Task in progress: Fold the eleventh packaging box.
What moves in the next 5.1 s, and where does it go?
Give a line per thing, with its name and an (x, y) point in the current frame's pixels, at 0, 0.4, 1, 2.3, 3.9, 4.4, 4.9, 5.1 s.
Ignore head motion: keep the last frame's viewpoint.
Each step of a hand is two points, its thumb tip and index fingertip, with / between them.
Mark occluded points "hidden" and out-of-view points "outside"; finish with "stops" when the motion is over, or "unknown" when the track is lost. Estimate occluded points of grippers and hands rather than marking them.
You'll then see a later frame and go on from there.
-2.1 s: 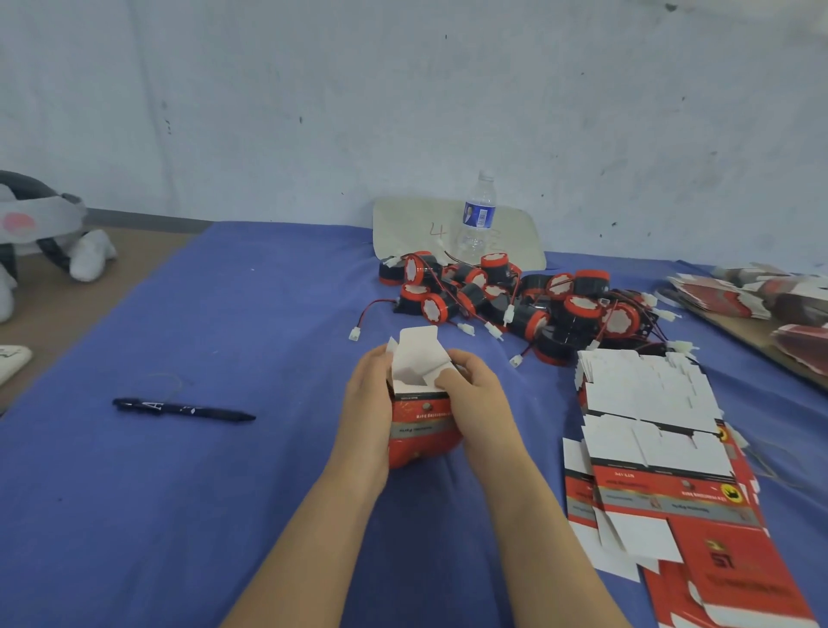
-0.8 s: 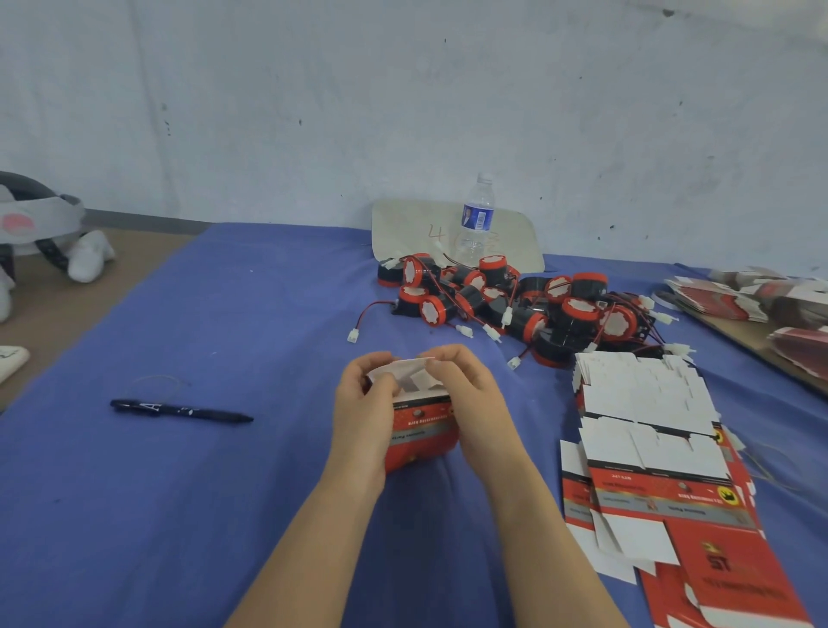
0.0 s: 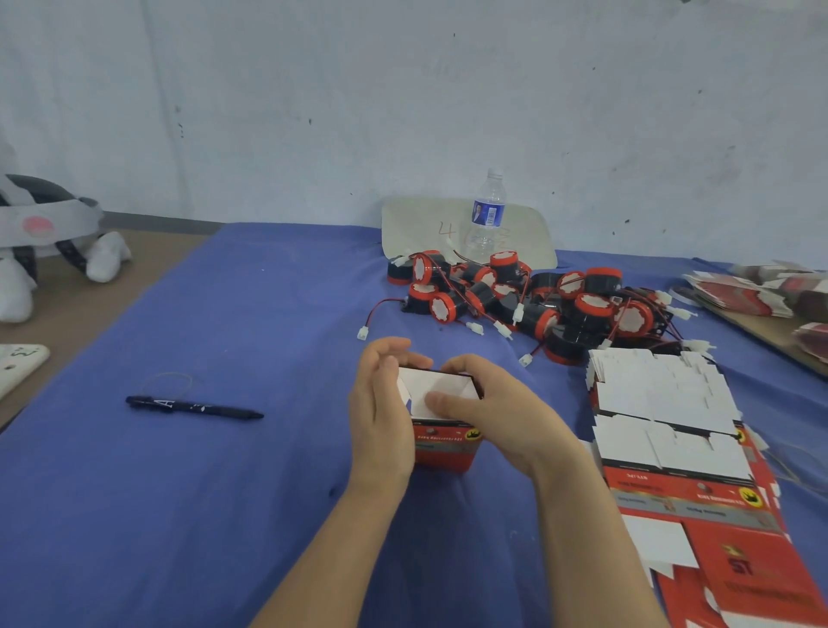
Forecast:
red and white packaging box: (440, 421) (443, 421) (451, 378) (428, 401) (423, 373) (434, 378) (423, 373) (359, 314)
left hand: (390, 359)/(416, 346) (383, 355)/(410, 345) (475, 406)/(437, 347) (366, 387)/(362, 354) (382, 334)/(423, 337) (407, 338)/(452, 333) (385, 332)/(425, 328) (321, 287)/(353, 301)
right hand: (424, 392)/(430, 375) (434, 373)/(419, 367) (495, 330)/(468, 357) (474, 389)/(459, 378) (484, 336)/(463, 378) (480, 347)/(466, 388) (485, 368)/(472, 381) (502, 357)/(496, 341)

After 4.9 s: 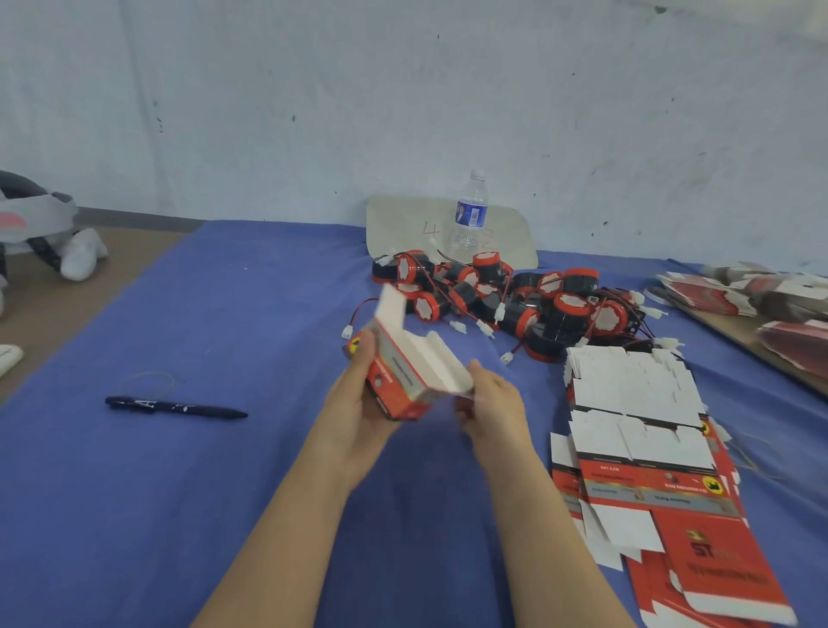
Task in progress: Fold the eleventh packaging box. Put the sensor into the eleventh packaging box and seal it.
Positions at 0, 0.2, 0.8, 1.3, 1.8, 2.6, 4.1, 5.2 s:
red and white packaging box: (406, 372) (343, 314) (341, 248) (324, 251) (339, 342) (376, 357) (396, 403) (399, 405)
red and black wired sensor: hidden hidden (401, 301) (372, 345) (415, 361) (472, 310) (383, 397) (383, 397)
red and black wired sensor: (428, 306) (428, 306) (434, 311) (439, 315) (484, 373) stops
red and black wired sensor: (409, 269) (409, 269) (409, 269) (392, 302) (387, 309) stops
left hand: (369, 332)/(408, 328) (305, 288)/(337, 301) (325, 237)/(340, 245) (306, 238)/(322, 247) (315, 338)/(341, 340) (386, 386)/(356, 361) (388, 386)/(386, 384) (389, 386)/(378, 379)
right hand: (467, 366)/(454, 379) (483, 356)/(478, 340) (402, 279)/(436, 256) (409, 352)/(407, 356) (393, 380)/(398, 348) (483, 339)/(490, 331) (430, 360)/(425, 367) (425, 359)/(449, 308)

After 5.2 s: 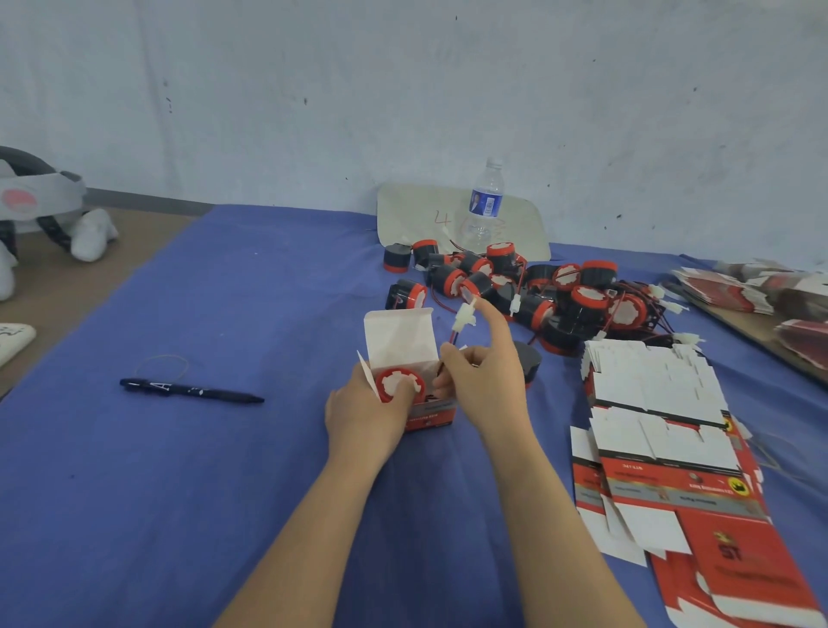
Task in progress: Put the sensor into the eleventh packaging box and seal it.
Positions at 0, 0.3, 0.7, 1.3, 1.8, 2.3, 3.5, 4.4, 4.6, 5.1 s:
left hand: (407, 374)/(395, 368) (406, 373)/(389, 368) (405, 373)/(392, 370) (401, 372)/(388, 380) (399, 374)/(386, 377) (399, 375)/(388, 377) (384, 375)/(395, 349) (399, 385)/(421, 362) (395, 384)/(425, 363) (396, 384)/(367, 330)
right hand: (445, 348)/(471, 297) (460, 326)/(469, 324) (450, 356)/(453, 365) (418, 379)/(428, 380) (429, 356)/(439, 376) (437, 371)/(461, 344) (427, 378)/(434, 320) (429, 380)/(417, 362) (425, 386)/(417, 369) (427, 385)/(435, 361)

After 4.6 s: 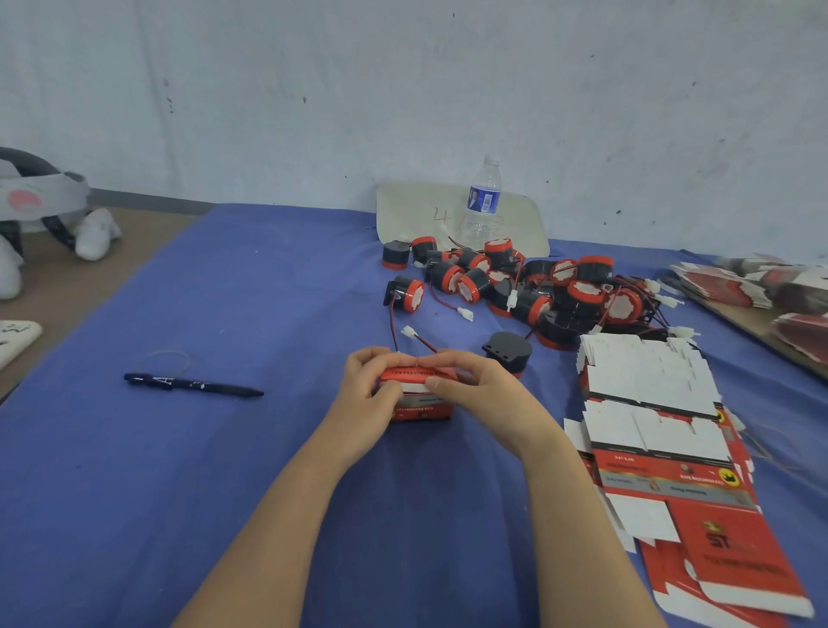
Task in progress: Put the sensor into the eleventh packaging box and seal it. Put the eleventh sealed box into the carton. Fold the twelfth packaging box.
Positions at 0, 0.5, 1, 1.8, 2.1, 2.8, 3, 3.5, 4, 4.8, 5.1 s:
red and white packaging box: (417, 392) (416, 387) (430, 347) hidden hidden hidden hidden hidden hidden hidden hidden
red and white packaging box: (671, 479) (671, 479) (671, 479) (671, 479) (671, 479) (646, 459) (655, 457) (676, 372) (409, 311) (434, 358) (434, 361)
left hand: (391, 377)/(420, 357) (392, 378)/(364, 325) (411, 339)/(385, 302) outside (748, 351)/(763, 334) (617, 416)/(601, 397) (634, 411)/(601, 376) (613, 318)/(625, 303) (423, 306)/(379, 284) (400, 318)/(394, 292) (393, 337)/(393, 298)
right hand: (421, 380)/(412, 363) (423, 378)/(431, 355) (445, 338)/(452, 300) unknown

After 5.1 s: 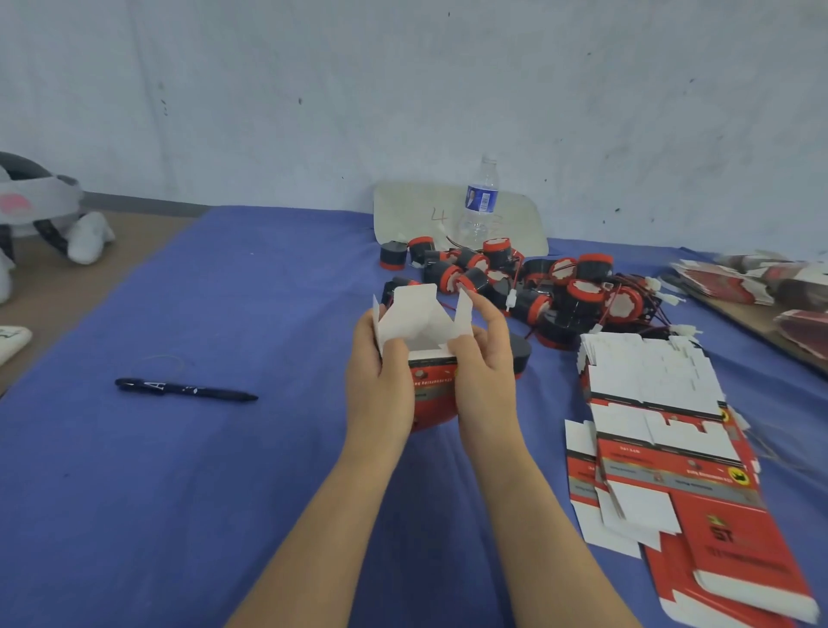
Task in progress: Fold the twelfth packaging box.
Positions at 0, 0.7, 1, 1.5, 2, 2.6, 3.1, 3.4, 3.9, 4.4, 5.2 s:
red and white packaging box: (431, 363) (429, 378) (433, 380) (427, 385) (421, 391) (437, 407) (398, 364) (445, 369) (432, 337) (398, 359) (412, 349)
left hand: (389, 338)/(389, 299) (406, 332)/(408, 320) (405, 338)/(410, 319) (398, 333)/(418, 346) (359, 314)/(391, 333) (399, 332)/(419, 331) (321, 313)/(357, 304) (406, 322)/(428, 306) (411, 327)/(422, 330) (375, 371)/(381, 359) (340, 313)/(395, 320)
right hand: (453, 337)/(456, 296) (454, 322)/(431, 353) (449, 339)/(424, 336) (438, 336)/(425, 346) (416, 334)/(407, 353) (420, 384)/(417, 364) (453, 308)/(428, 289) (479, 313)/(447, 346) (478, 312)/(423, 334) (413, 363)/(434, 315) (459, 330)/(436, 337)

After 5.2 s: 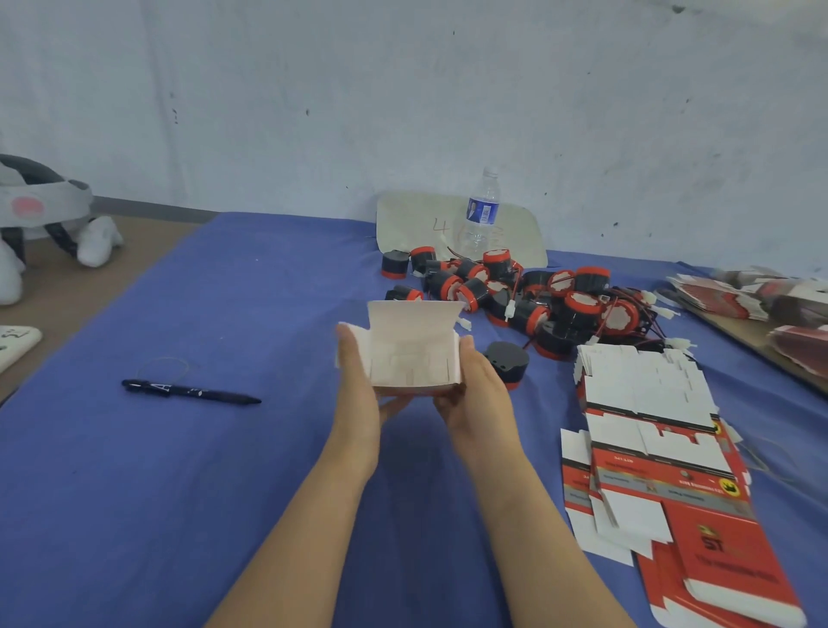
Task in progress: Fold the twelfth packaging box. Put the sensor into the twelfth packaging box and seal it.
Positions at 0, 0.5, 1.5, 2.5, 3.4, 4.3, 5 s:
red and white packaging box: (413, 356) (389, 371) (391, 386) (407, 374) (329, 342) (436, 381) (431, 381)
red and black wired sensor: (506, 364) (506, 364) (506, 364) (506, 364) (503, 360) (460, 360) (439, 381)
left hand: (344, 320)/(397, 327) (338, 329)/(359, 342) (338, 325)/(358, 358) (351, 316)/(410, 331) (269, 346)/(315, 332) (456, 415)/(423, 381) (458, 410)/(417, 385)
right hand: (459, 339)/(437, 345) (437, 324)/(417, 380) (400, 343)/(368, 366) (445, 334)/(419, 368) (493, 377)/(494, 339) (476, 317)/(487, 345) (453, 348)/(469, 373)

